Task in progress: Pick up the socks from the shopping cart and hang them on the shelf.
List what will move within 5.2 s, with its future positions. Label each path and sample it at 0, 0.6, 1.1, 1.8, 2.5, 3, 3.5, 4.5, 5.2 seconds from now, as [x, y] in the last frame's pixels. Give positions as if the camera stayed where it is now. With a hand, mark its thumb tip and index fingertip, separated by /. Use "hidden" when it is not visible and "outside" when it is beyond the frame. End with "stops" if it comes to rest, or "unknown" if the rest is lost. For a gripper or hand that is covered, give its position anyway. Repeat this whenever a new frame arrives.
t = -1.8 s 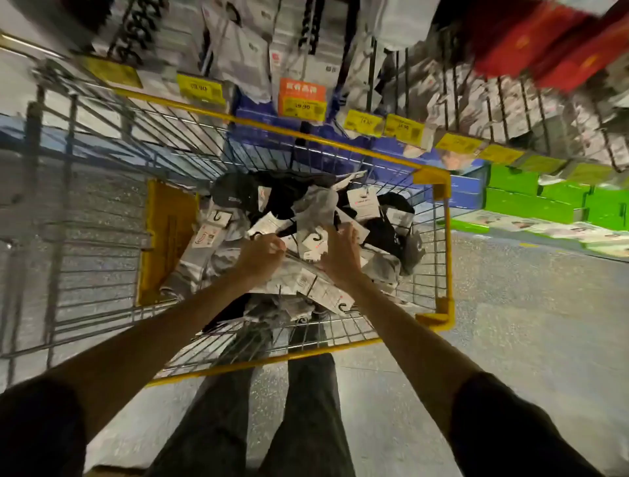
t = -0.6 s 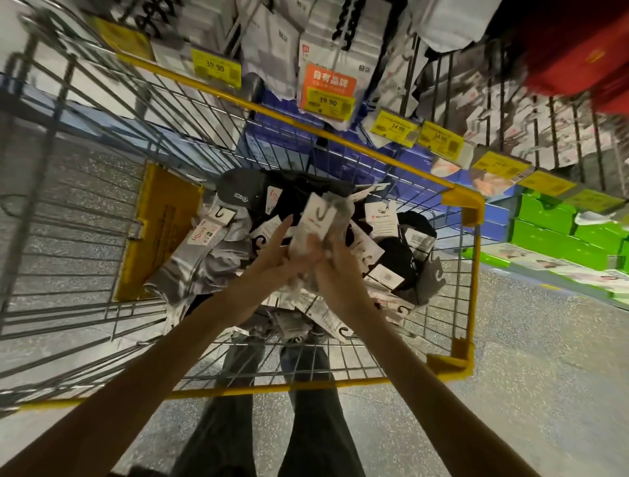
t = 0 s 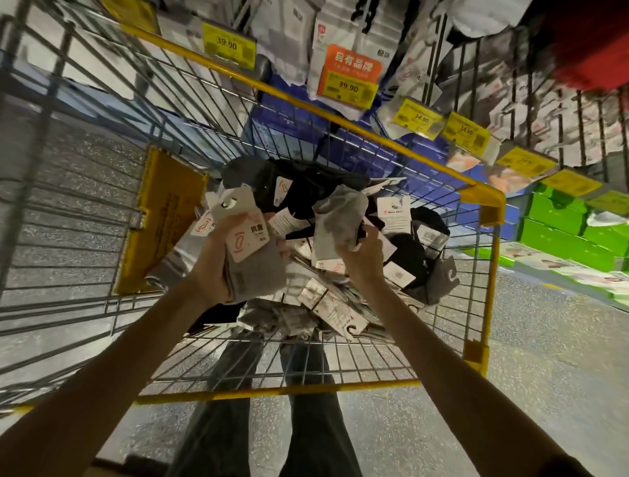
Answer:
gray ankle socks with white tag: [251, 248] [242, 263] [266, 269] [259, 259] hidden hidden hidden [194, 186] hidden
gray ankle socks with white tag: [337, 226] [340, 236] [317, 219] [270, 233] [233, 266] [247, 279] [248, 270] [209, 123] hidden
gray ankle socks with white tag: hidden hidden hidden hidden [292, 264] [306, 267] [324, 230] [301, 169] hidden
left hand: [247, 217]/[274, 223] [245, 239]/[253, 241] [265, 257]/[271, 241] [260, 227]/[261, 218] [249, 265]/[237, 251] [265, 276]/[254, 257] [263, 264]/[252, 243] [288, 92]/[285, 50] unknown
right hand: [334, 248]/[359, 231] [341, 246]/[350, 248] [340, 236]/[343, 232] [313, 269]/[295, 280] [248, 296]/[251, 271] [307, 294]/[318, 269] [327, 237]/[335, 227] [375, 142]/[334, 110] unknown

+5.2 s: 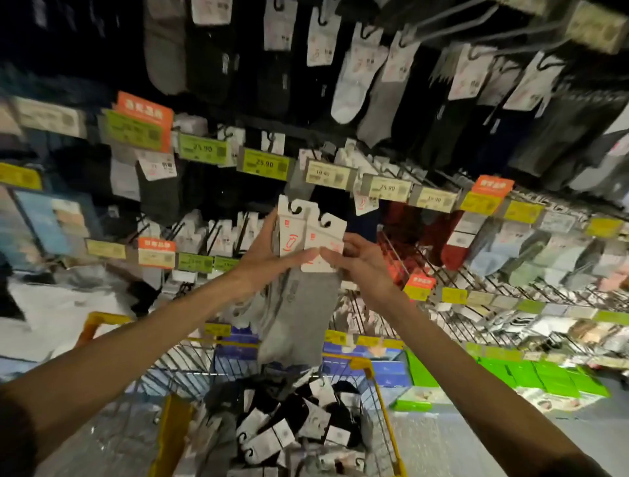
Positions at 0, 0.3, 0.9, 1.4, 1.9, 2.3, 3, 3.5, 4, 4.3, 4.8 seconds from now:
gray ankle socks with white tag: [261, 295] [263, 264] [346, 176] [404, 137] [398, 123] [399, 121] [401, 126] [397, 126] [396, 127] [393, 128] [370, 138]
gray ankle socks with white tag: [285, 275] [289, 240] [369, 145] [424, 117] [419, 103] [421, 102] [425, 109] [421, 109] [420, 112] [417, 112] [400, 118]
gray ankle socks with white tag: [307, 293] [316, 260] [396, 175] [449, 137] [447, 122] [451, 122] [453, 128] [452, 125] [453, 126] [451, 124] [438, 121]
left hand: [313, 252]/[293, 204] [330, 218]/[285, 141] [409, 115]/[401, 78] [468, 85]/[461, 54] [469, 58]/[461, 28] [470, 55]/[459, 30] [475, 61]/[467, 32] [470, 61]/[460, 35] [468, 61]/[459, 37] [464, 63]/[454, 39] [425, 75]/[424, 57]
right hand: [322, 251]/[327, 239] [333, 217]/[343, 203] [418, 118]/[428, 101] [478, 72]/[491, 49] [481, 44]/[502, 15] [485, 43]/[499, 13] [488, 21]/[503, 3] [488, 20]/outside [487, 18]/outside [483, 23]/outside [457, 62]/[464, 43]

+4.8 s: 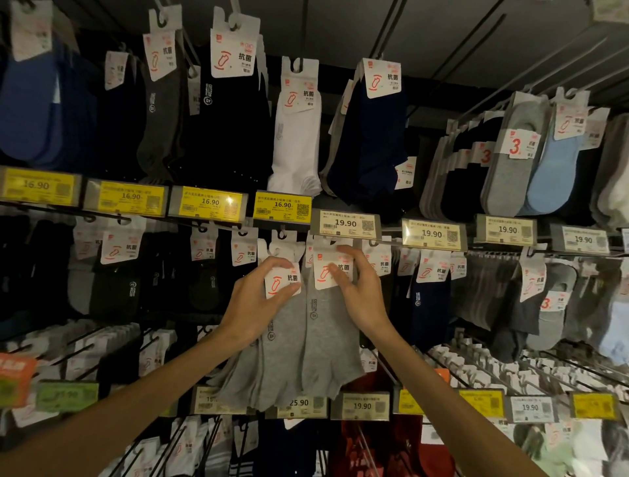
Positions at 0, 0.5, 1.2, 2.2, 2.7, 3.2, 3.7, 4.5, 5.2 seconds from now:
gray ankle socks with white tag: [246, 359] [237, 355] [257, 370] [280, 358] [277, 364] [281, 359] [278, 359] [272, 356] [266, 343]
gray ankle socks with white tag: [280, 329] [277, 328] [297, 350] [326, 336] [329, 337] [335, 331] [334, 331] [327, 320] [323, 288]
gray ankle socks with white tag: [331, 320] [321, 281] [321, 250] hidden hidden hidden hidden hidden hidden
left hand: [298, 285]/[293, 270] [292, 288]/[285, 257] [318, 298]/[294, 255] [325, 276]/[315, 274] [328, 275]/[318, 278] [331, 278]/[324, 278] [329, 277]/[323, 279] [312, 283]/[307, 287] [284, 270]/[279, 265]
right hand: [333, 265]/[336, 248] [317, 279]/[323, 249] [307, 288]/[318, 275] [341, 257]/[351, 238] [345, 255]/[341, 235] [341, 237]/[342, 227] [341, 238]/[349, 229] [329, 267]/[335, 247] [324, 268]/[320, 246]

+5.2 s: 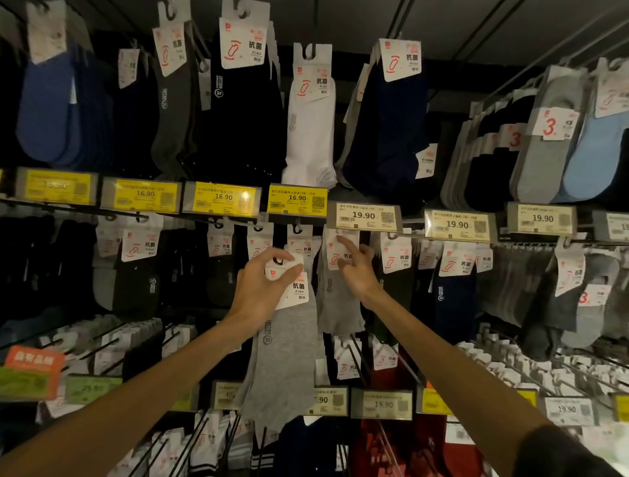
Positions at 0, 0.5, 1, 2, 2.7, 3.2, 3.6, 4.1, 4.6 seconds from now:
gray ankle socks with white tag: [283, 339] [314, 344] [345, 335] [346, 324] [346, 316] [334, 308] [337, 291] [340, 281] [336, 279]
gray ankle socks with white tag: [340, 283] [337, 244] [337, 244] hidden hidden hidden hidden hidden hidden
left hand: [300, 265]/[294, 260] [328, 263]/[301, 233] [336, 277]/[336, 284] [347, 287]/[357, 283] [345, 287]/[353, 283] [336, 284]/[338, 272] [330, 270]/[326, 252] [330, 270]/[331, 236] [334, 268]/[327, 236]
right hand: [341, 262]/[336, 239] [327, 289]/[334, 261] [357, 287]/[361, 261] [364, 230]/[376, 211] [358, 227]/[362, 214] [332, 272]/[351, 236] [330, 272]/[341, 236] [328, 273]/[339, 234] [332, 275]/[336, 235]

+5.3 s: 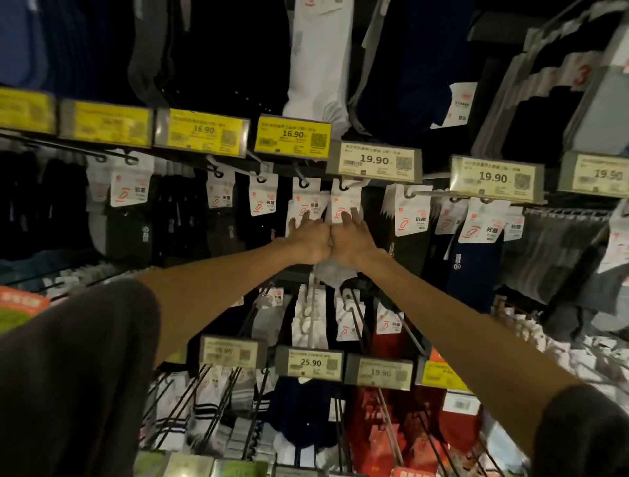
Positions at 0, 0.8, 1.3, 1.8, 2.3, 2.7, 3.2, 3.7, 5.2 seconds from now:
left hand: [325, 248]/[326, 237] outside outside outside outside outside outside outside outside
right hand: [326, 248]/[329, 227] outside outside outside outside outside outside outside outside

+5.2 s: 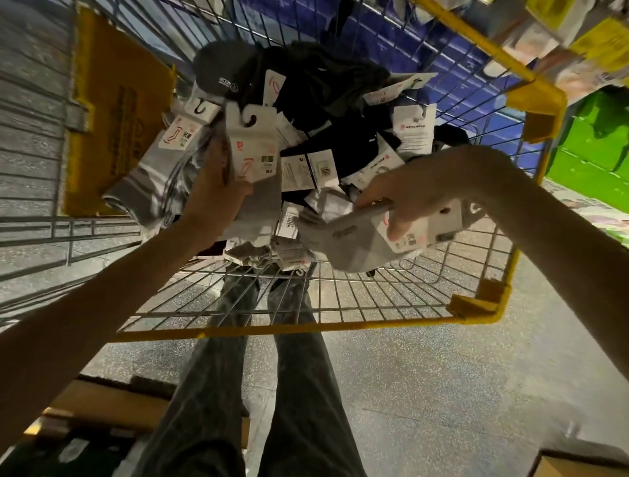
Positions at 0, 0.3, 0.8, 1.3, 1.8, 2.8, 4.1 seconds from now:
gray ankle socks with white tag: [253, 177] [290, 143] [259, 171] hidden hidden hidden hidden
gray ankle socks with white tag: [374, 234] [297, 211] [279, 196] [249, 200] [252, 204] [267, 214] outside
gray socks with white stripes: [332, 204] [332, 204] [332, 204] [336, 215] [357, 200] [324, 134] outside
left hand: [252, 188]/[241, 139] [276, 186]/[280, 114] [283, 202]/[274, 134] [255, 204]/[243, 140] [257, 208]/[232, 136] [287, 227]/[297, 193] outside
right hand: [390, 241]/[371, 229] [321, 201]/[319, 172] [287, 162]/[289, 115] [355, 230]/[341, 194] [367, 184]/[366, 189] [358, 140]/[353, 137] outside

